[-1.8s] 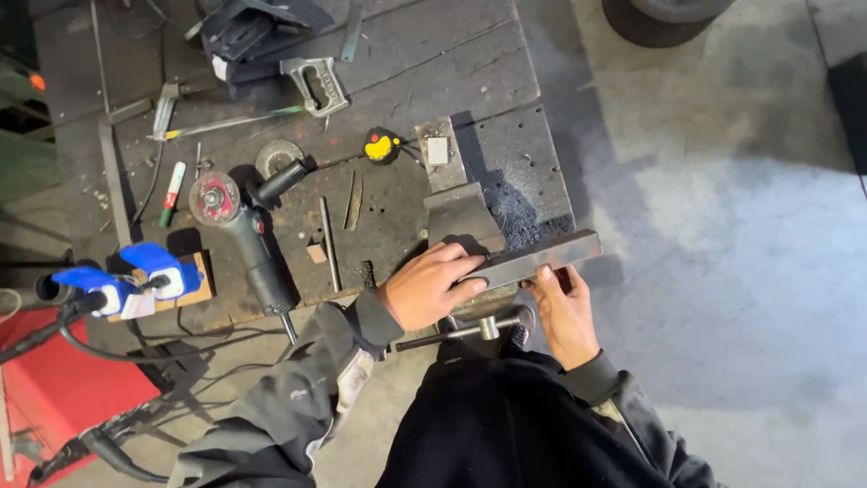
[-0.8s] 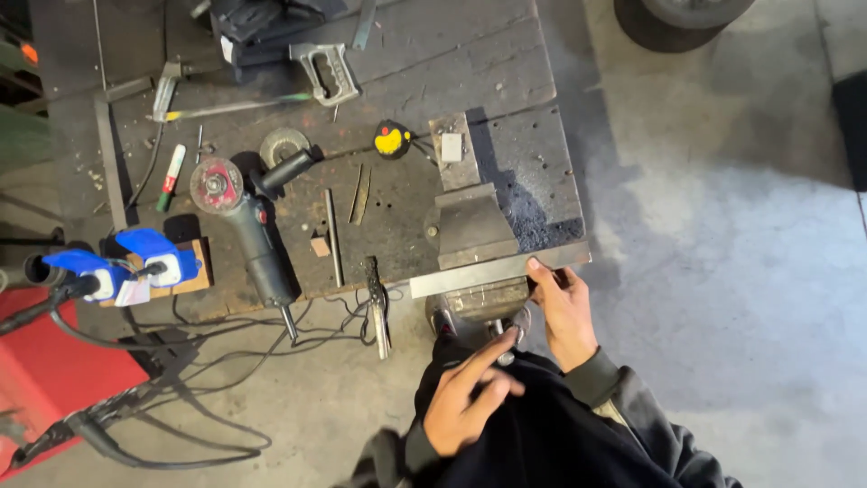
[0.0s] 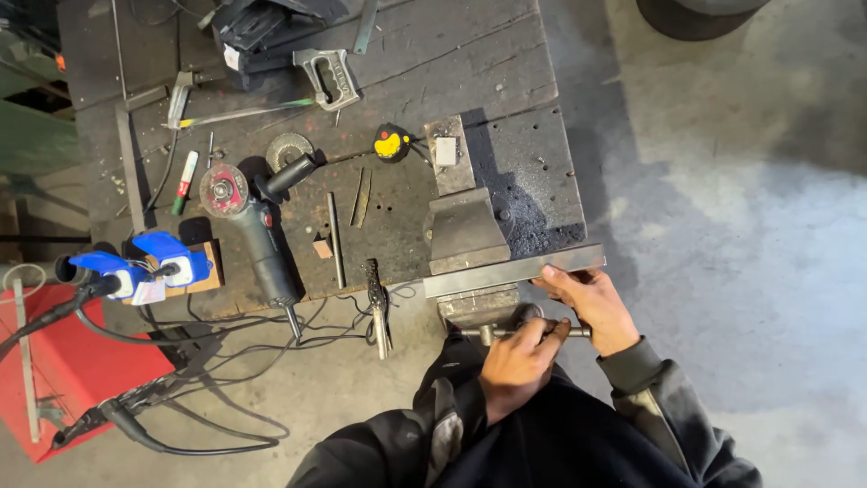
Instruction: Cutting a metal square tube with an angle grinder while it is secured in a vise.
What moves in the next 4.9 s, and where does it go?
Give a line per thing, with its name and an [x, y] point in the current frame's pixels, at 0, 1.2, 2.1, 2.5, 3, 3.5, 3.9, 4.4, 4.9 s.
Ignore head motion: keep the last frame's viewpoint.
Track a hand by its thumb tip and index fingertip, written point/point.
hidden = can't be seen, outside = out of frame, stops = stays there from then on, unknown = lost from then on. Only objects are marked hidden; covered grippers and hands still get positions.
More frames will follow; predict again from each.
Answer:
metal square tube: [515, 270] [530, 275] [520, 274] [541, 301] [522, 274] [513, 326] stops
angle grinder with red disc: [256, 236] [256, 236] [256, 236] [256, 236] [253, 231] [252, 411] [485, 455] [666, 410] [664, 407]
steel vise handle: [526, 332] [505, 342] [513, 342] [539, 356] [485, 384] stops
left hand: [552, 345]/[566, 318] [519, 317]/[543, 323] [531, 340]/[536, 323] [532, 357]/[529, 354] [284, 234]/[252, 245] [262, 406]/[263, 386] [484, 464]/[487, 452] [694, 436]/[653, 392] [704, 424]/[647, 388]
right hand: [550, 277]/[545, 274] [540, 271]/[543, 275] [498, 266]/[514, 273] [526, 292]/[533, 300] [517, 284]/[518, 301] [649, 371]/[647, 376] [680, 354]/[653, 339] [735, 478]/[733, 466] [730, 452]/[748, 430]

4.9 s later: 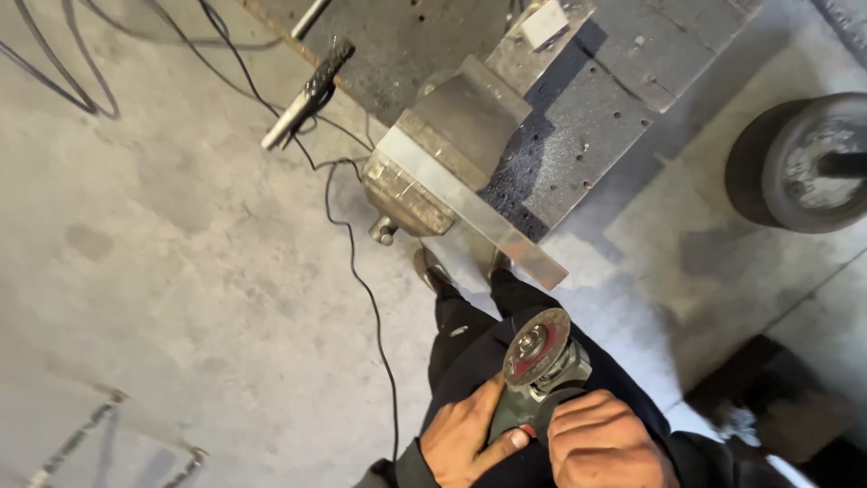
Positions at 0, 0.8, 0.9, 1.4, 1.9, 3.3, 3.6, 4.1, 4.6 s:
angle grinder with red disc: [520, 396] [534, 370] [535, 370] [536, 361] [539, 362] [555, 359] [547, 354] [547, 348] [543, 348]
left hand: [522, 435]/[507, 368] [521, 410]/[497, 374] [522, 410]/[496, 373] [514, 398]/[495, 355] [512, 398]/[488, 356] [515, 391]/[504, 322] [496, 390]/[493, 332] [498, 385]/[492, 334] [495, 384]/[490, 339]
right hand: [549, 487]/[582, 487] [549, 449]/[588, 451] [552, 448]/[589, 450] [554, 436]/[592, 438] [552, 434]/[589, 438] [557, 429]/[589, 437] [548, 422]/[578, 432] [550, 416]/[573, 425] [547, 410]/[581, 420]

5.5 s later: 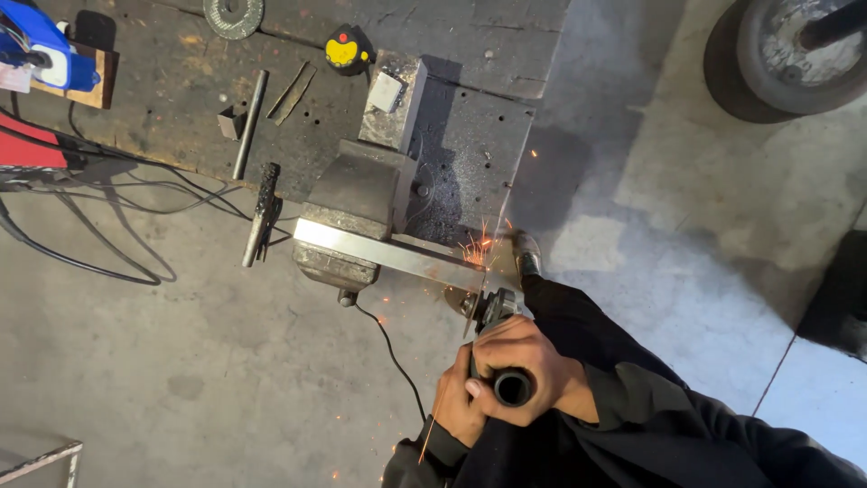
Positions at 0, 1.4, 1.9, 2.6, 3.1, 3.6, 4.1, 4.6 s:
metal square tube: [389, 255] [389, 255] [389, 255] [389, 255] [389, 255] [389, 255] [442, 234] [445, 231]
angle grinder with red disc: [488, 342] [433, 386] [319, 399] [242, 328] [130, 248] [196, 37] [170, 29] [116, 134]
steel vise handle: [347, 297] [347, 297] [347, 297] [347, 297] [347, 297] [347, 297] [347, 297] [427, 261]
left hand: [485, 382]/[483, 351] [535, 357]/[516, 348] [461, 395]/[444, 368] [367, 371]/[371, 330] [261, 274]/[248, 249] [262, 58]/[217, 55] [250, 71]/[212, 53] [448, 283]/[424, 244]
right hand: [477, 389]/[507, 383] [511, 365]/[535, 364] [384, 430]/[412, 413] [262, 374]/[268, 359] [483, 236]/[496, 180] [485, 257]/[527, 215] [492, 280]/[525, 238] [503, 275]/[512, 264]

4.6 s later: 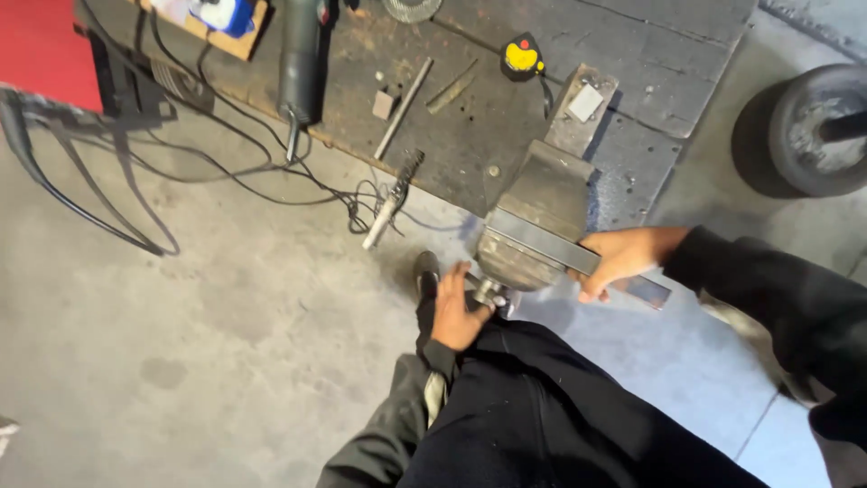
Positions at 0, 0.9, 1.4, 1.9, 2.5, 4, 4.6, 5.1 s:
metal square tube: [576, 258] [558, 253] [598, 258] [685, 417] [564, 290] [570, 205] [574, 191] [566, 190]
steel vise handle: [480, 286] [501, 287] [504, 293] [504, 293] [504, 293] [504, 293] [528, 277] [519, 275]
left hand: [490, 310]/[470, 268] [535, 286]/[544, 303] [586, 371]/[539, 301] [726, 465]/[721, 400] [677, 349]/[745, 264] [572, 232]/[597, 196] [556, 224]/[598, 199] [553, 226]/[593, 199]
right hand: [583, 307]/[587, 298] [565, 297]/[579, 296] [610, 319]/[629, 280] [583, 408]/[591, 357] [504, 309]/[515, 284] [564, 230]/[560, 235] [576, 298]/[583, 289] [535, 309]/[541, 302]

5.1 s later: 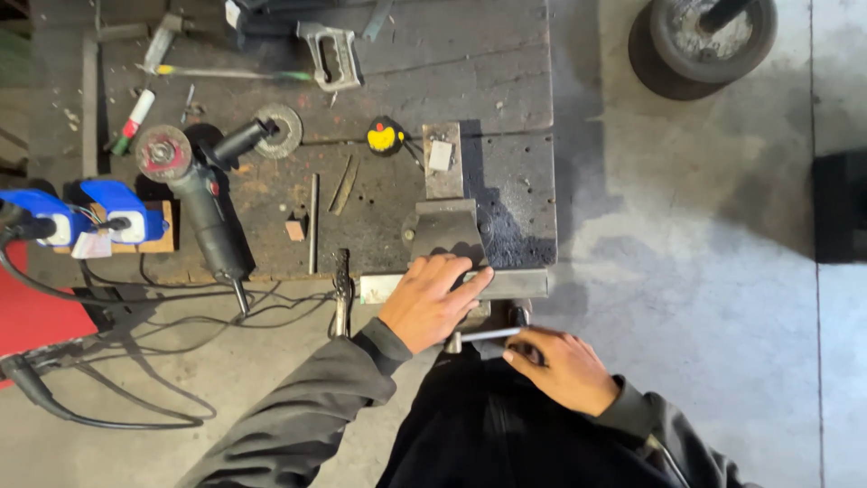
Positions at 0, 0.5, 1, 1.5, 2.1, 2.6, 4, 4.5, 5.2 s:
metal square tube: [454, 286] [457, 291] [454, 295] [455, 291] [457, 284] [459, 287] [552, 281] [623, 294] [581, 289]
steel vise handle: [485, 335] [489, 349] [434, 349] [459, 344] [463, 331] stops
left hand: [472, 303]/[488, 270] [477, 302]/[483, 272] [471, 307]/[482, 275] [475, 304]/[486, 271] [475, 288]/[496, 271] [481, 293]/[492, 277] [550, 331]/[531, 277] [623, 381]/[604, 310] [551, 354]/[557, 290]
right hand: [510, 360]/[517, 347] [506, 377]/[507, 353] [372, 405]/[372, 369] [469, 345]/[470, 336] [493, 305]/[492, 293] [498, 266]/[500, 267] [557, 281]/[553, 246] [615, 291]/[617, 235] [582, 289]/[574, 245]

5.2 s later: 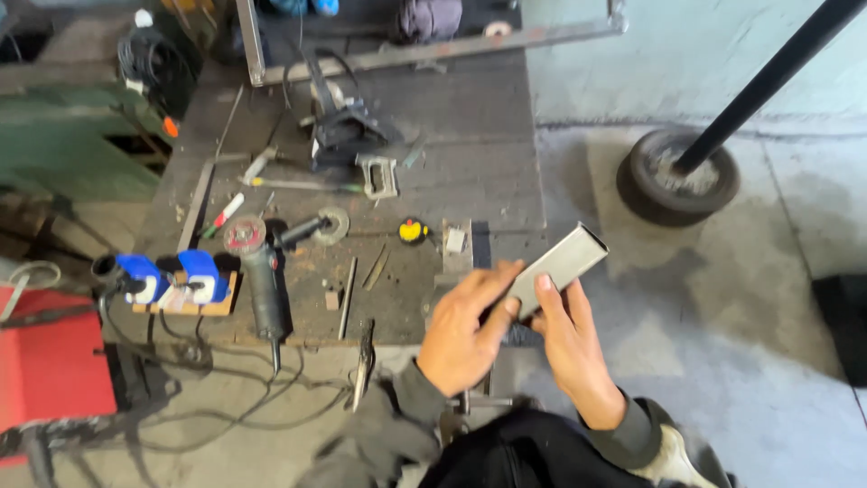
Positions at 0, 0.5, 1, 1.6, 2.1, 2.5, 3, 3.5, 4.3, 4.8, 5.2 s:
metal square tube: [542, 278] [474, 316] [476, 303] [480, 297] [478, 300] [478, 301] [476, 300] [474, 298] [484, 299] stops
steel vise handle: [466, 400] [466, 400] [480, 389] [450, 407] [493, 385] [449, 400] [449, 397] [483, 370] [456, 411] [452, 395] [442, 388]
left hand: [518, 312]/[521, 268] [460, 335]/[470, 302] [464, 319]/[481, 301] [465, 317]/[482, 300] [465, 316]/[482, 301] [466, 316]/[478, 297] [465, 310]/[475, 301] [464, 311]/[475, 299] [471, 312]/[482, 300] [468, 308]/[480, 294] [414, 321]/[410, 303]
right hand: [544, 283]/[542, 263] [504, 301]/[528, 316] [525, 365]/[518, 374] [412, 420]/[422, 405] [472, 414]/[494, 369] [407, 421]/[409, 391] [399, 403]/[400, 392] [484, 367]/[495, 386] [403, 393]/[390, 399] [424, 416]/[416, 404] [434, 400]/[420, 398]

